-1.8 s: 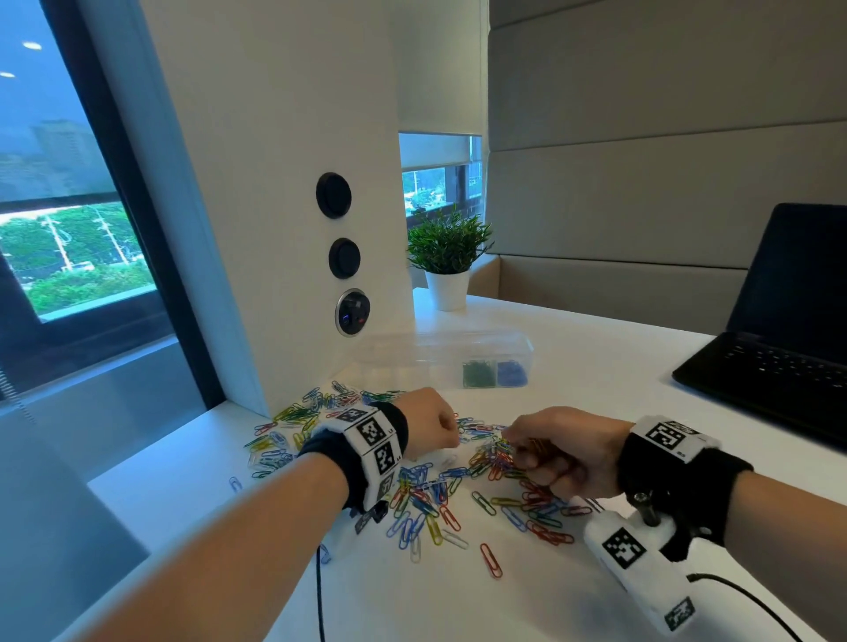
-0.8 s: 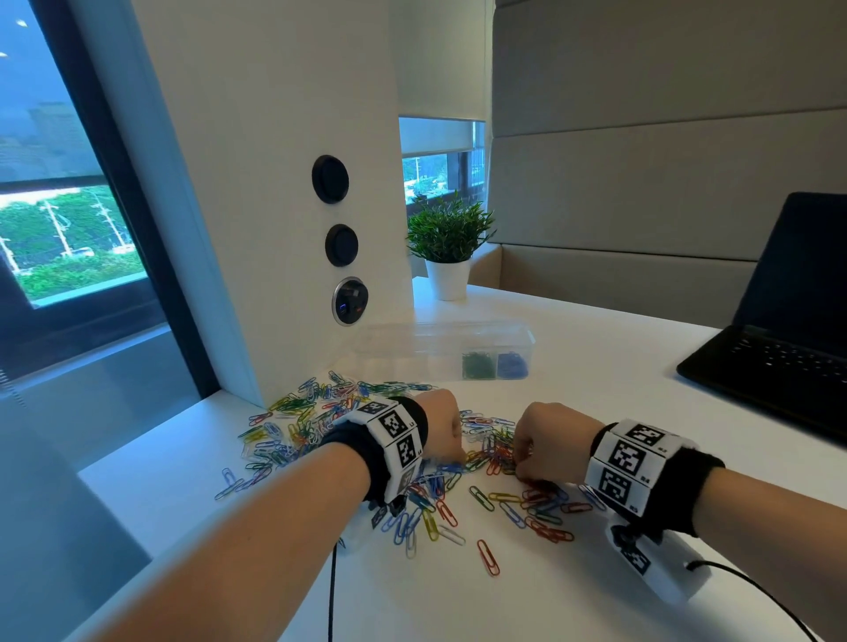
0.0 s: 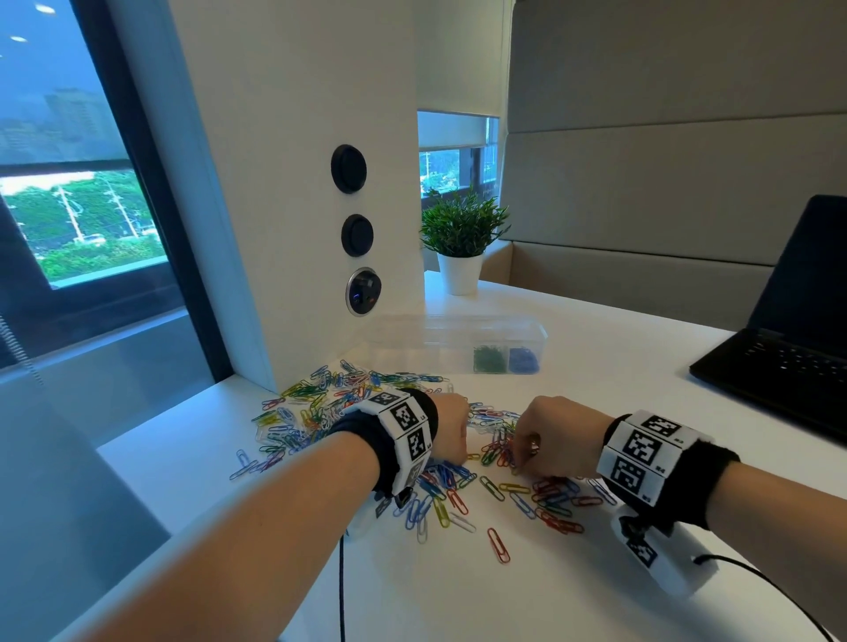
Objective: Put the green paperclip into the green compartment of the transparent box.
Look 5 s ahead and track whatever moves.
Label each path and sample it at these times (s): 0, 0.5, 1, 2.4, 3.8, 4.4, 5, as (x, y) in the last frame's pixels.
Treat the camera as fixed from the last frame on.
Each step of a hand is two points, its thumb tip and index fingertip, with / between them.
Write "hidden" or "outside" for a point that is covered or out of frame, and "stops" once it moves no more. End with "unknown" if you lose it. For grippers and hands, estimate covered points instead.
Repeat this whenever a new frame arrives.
bunch of yellow paperclips: hidden hidden (495, 415) hidden hidden (407, 444) hidden
left hand: (455, 449)/(444, 450) (422, 402)/(418, 399) (403, 391)/(387, 411) (380, 456)/(371, 471) (339, 455)/(324, 471) (326, 496)/(328, 497) (313, 472)/(305, 486)
right hand: (516, 464)/(511, 466) (505, 466)/(514, 476) (496, 408)/(483, 409) (448, 502)/(450, 502) (441, 506)/(447, 504) (423, 456)/(433, 444) (387, 429)/(385, 441)

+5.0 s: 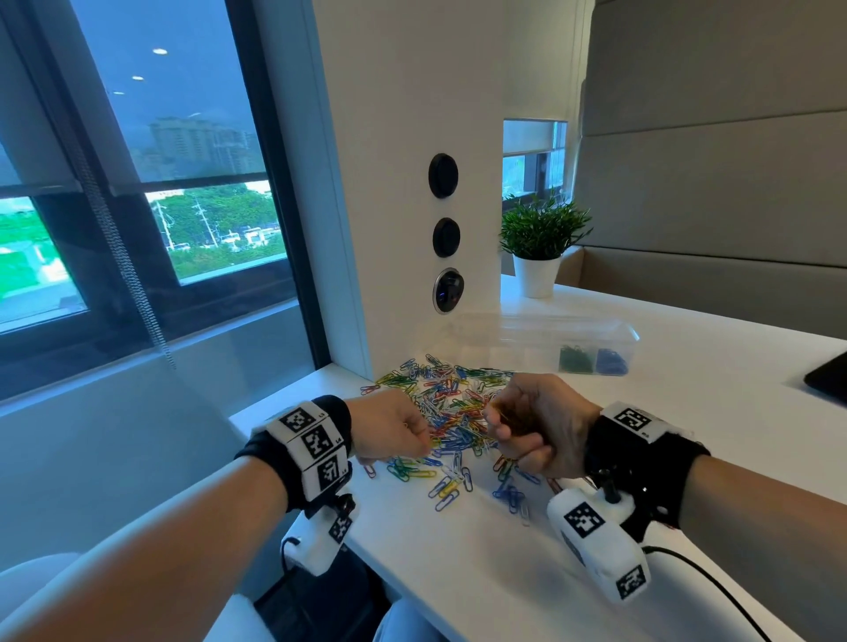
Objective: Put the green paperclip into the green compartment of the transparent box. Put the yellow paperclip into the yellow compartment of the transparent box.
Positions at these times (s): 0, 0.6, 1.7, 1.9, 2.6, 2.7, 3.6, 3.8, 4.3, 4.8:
bunch of yellow paperclips: hidden (432, 472) hidden hidden hidden hidden (486, 336) (513, 306) (535, 336) (539, 357)
bunch of yellow paperclips: hidden hidden hidden hidden hidden hidden (540, 345) (553, 305) hidden hidden
left hand: (420, 448)/(414, 459) (432, 469)/(435, 469) (437, 455)/(426, 468) (434, 446)/(416, 455) (427, 436)/(411, 445) (429, 435)/(411, 446) (488, 336)/(471, 346) (510, 310)/(493, 309) (536, 324)/(519, 328) (493, 309)/(504, 315)
right hand: (493, 411)/(494, 421) (453, 468)/(444, 472) (464, 478)/(468, 478) (463, 480)/(469, 475) (466, 482)/(471, 472) (467, 482)/(472, 474) (537, 336)/(559, 348) (550, 304)/(566, 311) (561, 298)/(556, 309) (547, 290)/(533, 313)

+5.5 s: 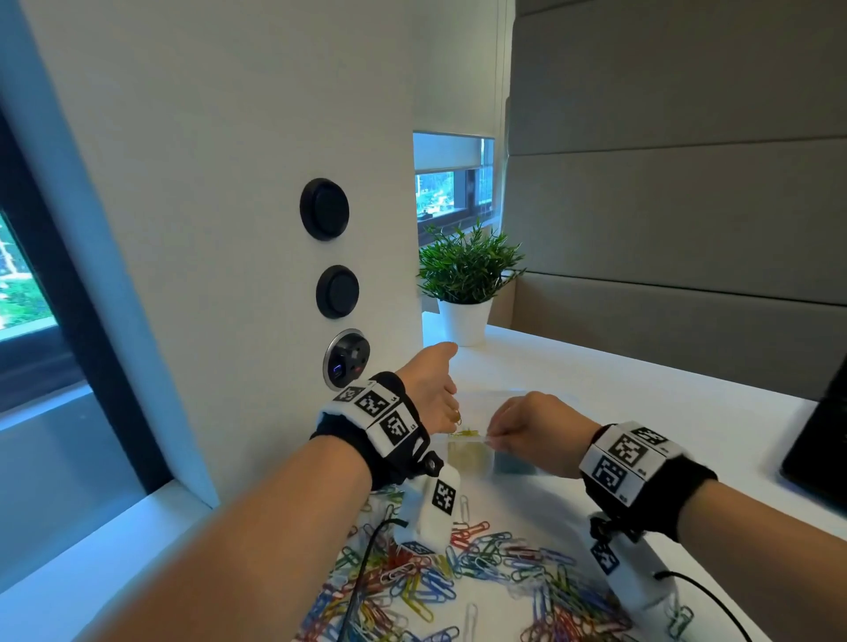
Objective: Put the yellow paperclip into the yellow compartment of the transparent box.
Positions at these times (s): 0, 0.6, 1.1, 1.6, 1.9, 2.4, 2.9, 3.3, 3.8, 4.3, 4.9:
bunch of red paperclips: hidden hidden hidden hidden hidden hidden hidden (524, 618) (509, 612) (501, 574) hidden
left hand: (455, 353)/(453, 396) (463, 518)/(462, 517) outside/(523, 604) outside/(537, 627) (509, 618)/(504, 619) (524, 572)/(527, 587) outside/(542, 623) (524, 603)/(516, 608) (501, 587)/(502, 595) (488, 544)/(494, 553) outside/(522, 641)
right hand: (489, 436)/(486, 441) (579, 535)/(560, 509) (615, 629)/(593, 575) outside outside outside outside outside outside outside outside

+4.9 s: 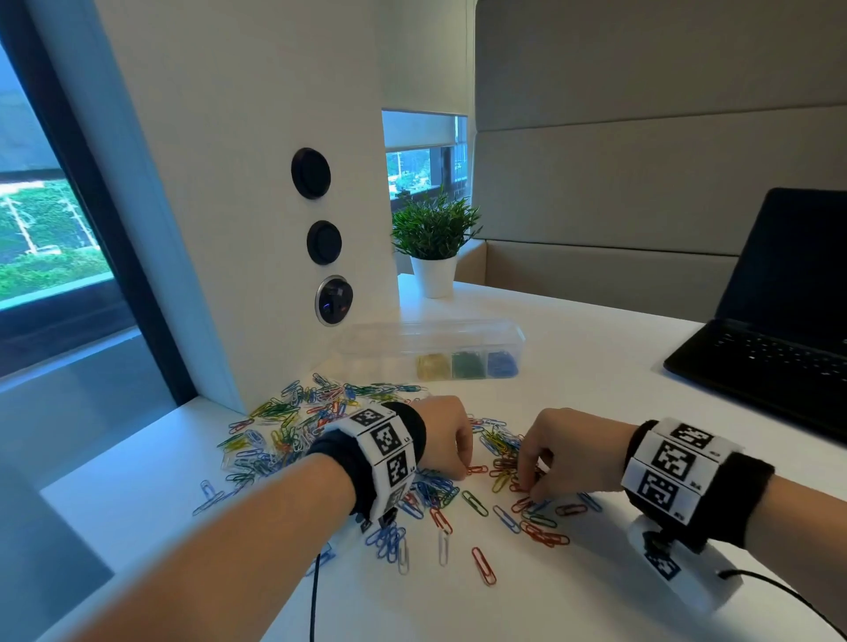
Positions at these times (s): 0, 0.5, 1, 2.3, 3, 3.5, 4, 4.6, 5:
left hand: (468, 470)/(464, 466) (476, 443)/(466, 454) (442, 415)/(429, 414) (433, 441)/(435, 456) (488, 545)/(478, 548) (469, 402)/(448, 418) (524, 442)/(507, 462) (542, 535)/(541, 527) (555, 541)/(541, 531)
right hand: (521, 490)/(513, 487) (518, 481)/(517, 486) (518, 477)/(526, 490) (517, 451)/(533, 476) (553, 461)/(546, 474) (569, 482)/(569, 494) (577, 504)/(583, 515) (596, 446)/(619, 451) (594, 444)/(611, 452)

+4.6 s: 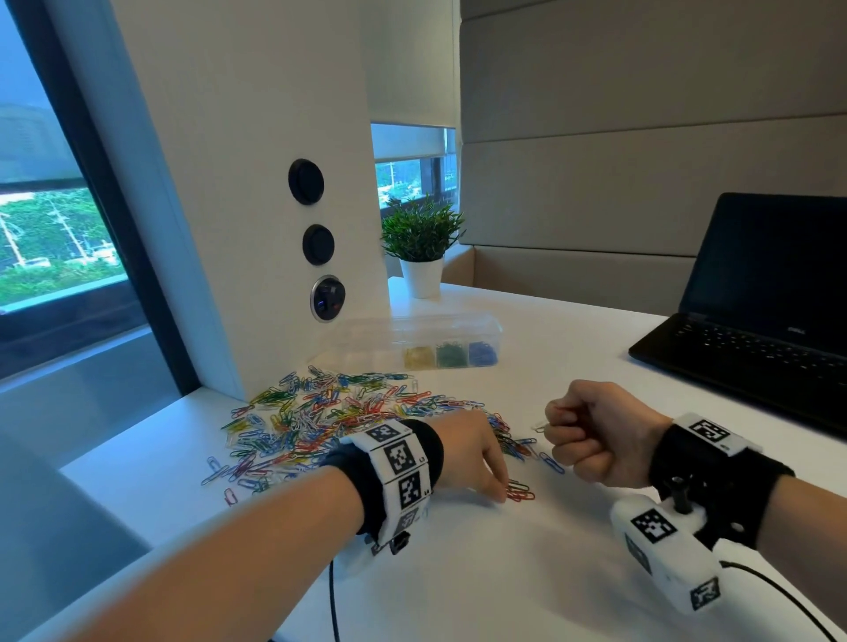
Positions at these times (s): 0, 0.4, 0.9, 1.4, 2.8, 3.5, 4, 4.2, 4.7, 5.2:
left hand: (510, 490)/(510, 485) (521, 495)/(511, 489) (510, 491)/(496, 496) (446, 379)/(430, 385) (464, 436)/(455, 439) (470, 443)/(457, 443) (449, 426)/(438, 436) (450, 414)/(437, 417) (433, 339)/(430, 357) (490, 446)/(494, 448)
right hand: (556, 413)/(574, 415) (554, 410)/(567, 415) (552, 423)/(547, 430) (531, 433)/(531, 438) (520, 447)/(519, 449) (515, 431)/(516, 438) (506, 445)/(508, 453) (518, 416)/(527, 418) (518, 416)/(510, 427) (507, 428)/(509, 428)

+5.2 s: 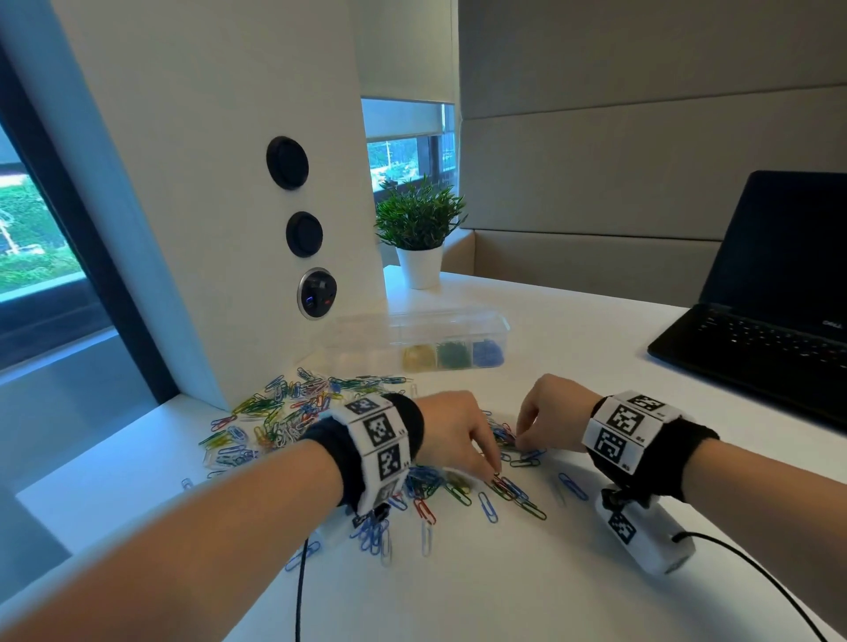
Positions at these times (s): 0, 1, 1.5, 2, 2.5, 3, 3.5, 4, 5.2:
bunch of red paperclips: hidden hidden hidden hidden hidden hidden hidden (444, 501) (516, 426)
left hand: (500, 468)/(503, 468) (501, 481)/(492, 478) (430, 403)/(420, 404) (429, 447)/(430, 457) (417, 471)/(412, 473) (413, 480)/(411, 479) (405, 464)/(410, 463) (410, 472)/(414, 467) (414, 466)/(411, 473)
right hand: (517, 441)/(518, 440) (517, 437)/(521, 438) (509, 426)/(506, 430) (509, 444)/(509, 442) (473, 467)/(475, 466) (455, 488)/(448, 486) (431, 500)/(421, 497) (451, 486)/(454, 495) (505, 421)/(507, 417)

